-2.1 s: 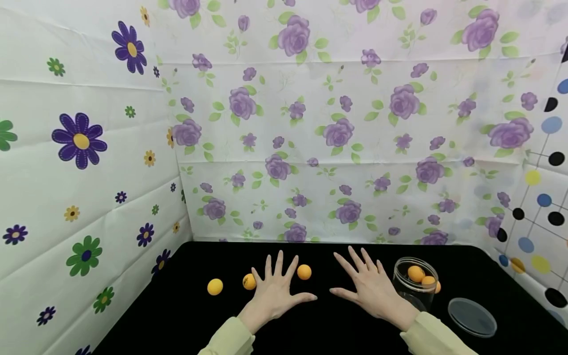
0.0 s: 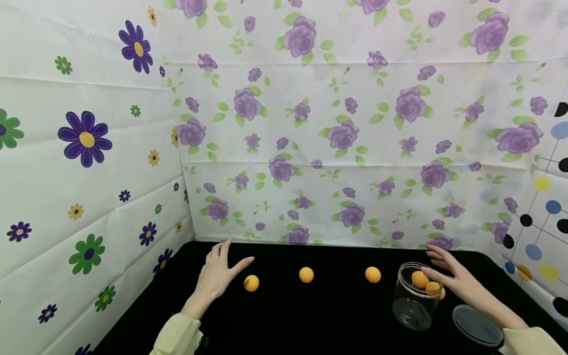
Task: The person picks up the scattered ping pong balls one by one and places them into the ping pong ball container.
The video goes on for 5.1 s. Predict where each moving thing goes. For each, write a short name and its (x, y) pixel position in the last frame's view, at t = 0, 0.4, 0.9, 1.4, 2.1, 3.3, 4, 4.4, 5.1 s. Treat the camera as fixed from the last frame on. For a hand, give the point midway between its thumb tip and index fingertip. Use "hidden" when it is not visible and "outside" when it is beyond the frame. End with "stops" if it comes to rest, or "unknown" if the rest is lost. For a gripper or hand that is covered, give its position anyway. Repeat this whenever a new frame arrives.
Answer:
clear plastic jar: (416, 296) (416, 296) (416, 296) (416, 296) (416, 296) (416, 295) (409, 296) (398, 295) (371, 297)
left hand: (239, 246) (227, 246) unknown
right hand: (421, 253) (422, 260) (420, 266) (420, 270) (416, 272) (415, 272) (408, 273) (397, 273) (371, 275)

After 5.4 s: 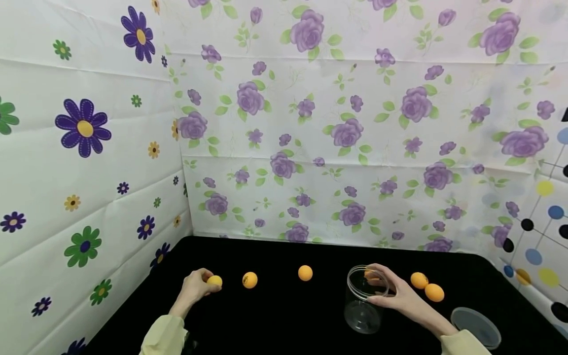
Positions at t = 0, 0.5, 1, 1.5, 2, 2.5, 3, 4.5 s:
clear plastic jar: (366, 299) (359, 300) (355, 301) (348, 303) stops
orange ping pong ball: (214, 283) (213, 280) (216, 276) (219, 273) (226, 269) (236, 267) (243, 266) (257, 260)
left hand: (215, 281) (214, 278) (216, 273) (220, 270) (226, 266) (237, 264) (243, 262) (257, 257)
right hand: (366, 277) (359, 277) (353, 278) (347, 279) stops

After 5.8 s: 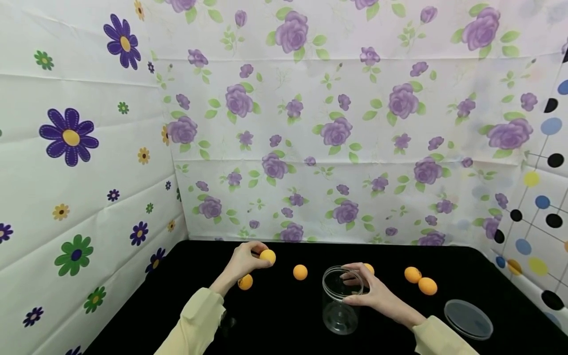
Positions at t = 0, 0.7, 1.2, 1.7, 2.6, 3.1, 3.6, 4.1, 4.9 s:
orange ping pong ball: (267, 257) (275, 258) (280, 257) (286, 256) (305, 260) (316, 261) (327, 265) (336, 267) (341, 269)
left hand: (268, 255) (274, 255) (280, 253) (286, 252) (304, 256) (314, 259) (324, 262) (333, 263) (337, 265)

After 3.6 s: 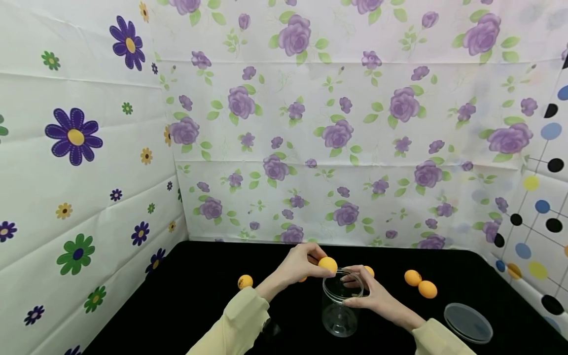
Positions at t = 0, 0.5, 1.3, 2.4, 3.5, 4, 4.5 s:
orange ping pong ball: (328, 266) (337, 268) (341, 271) (339, 311) stops
left hand: (325, 264) (334, 265) (338, 266) (327, 259) (292, 248) (276, 246) (263, 248)

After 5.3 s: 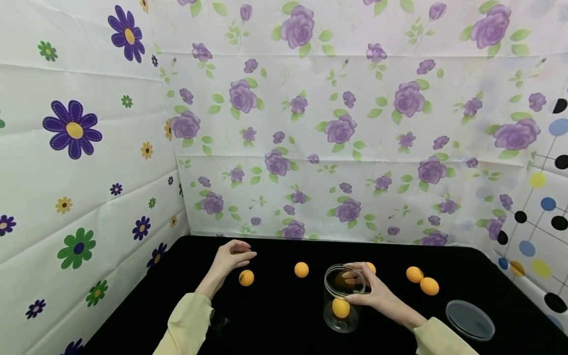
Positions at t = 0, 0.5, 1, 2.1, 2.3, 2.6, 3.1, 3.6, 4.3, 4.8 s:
left hand: (250, 247) (245, 251) (242, 258) (243, 267) (244, 267) (245, 269) (246, 272) (246, 271) (249, 267) (253, 263)

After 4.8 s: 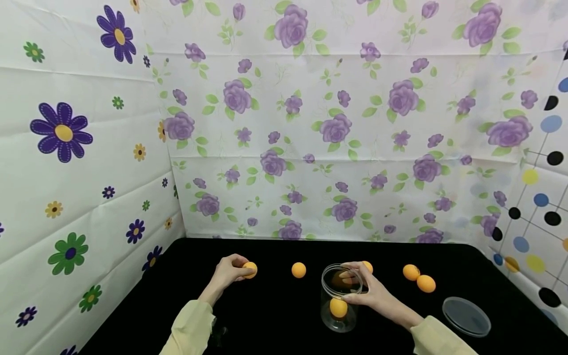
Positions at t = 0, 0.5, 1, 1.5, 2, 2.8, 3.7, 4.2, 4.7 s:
orange ping pong ball with black logo: (249, 270) (253, 267) (257, 265) (263, 261) (268, 258) (279, 257) (291, 255) (297, 255) (304, 255)
left hand: (249, 264) (252, 262) (257, 259) (262, 256) (268, 253) (277, 251) (289, 250) (296, 249) (302, 249)

